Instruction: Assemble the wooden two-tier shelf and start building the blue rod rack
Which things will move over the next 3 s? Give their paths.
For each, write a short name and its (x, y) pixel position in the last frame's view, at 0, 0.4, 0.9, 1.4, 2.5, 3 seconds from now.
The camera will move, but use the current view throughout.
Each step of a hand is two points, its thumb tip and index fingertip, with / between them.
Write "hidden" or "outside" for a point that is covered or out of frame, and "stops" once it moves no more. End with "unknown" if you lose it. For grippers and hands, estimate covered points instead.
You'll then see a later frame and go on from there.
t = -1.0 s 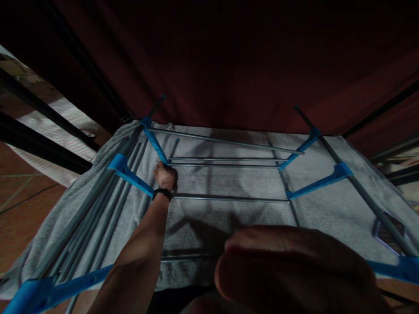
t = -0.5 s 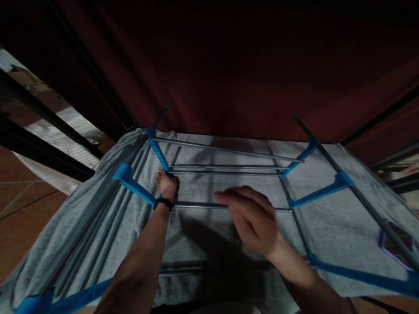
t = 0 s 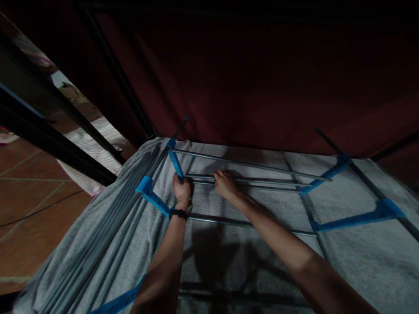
right hand: (217, 181)/(211, 174) (212, 179)/(203, 176) (204, 178)/(202, 178) (181, 177)/(182, 176) (185, 177)/(183, 179) (184, 179)/(184, 181)

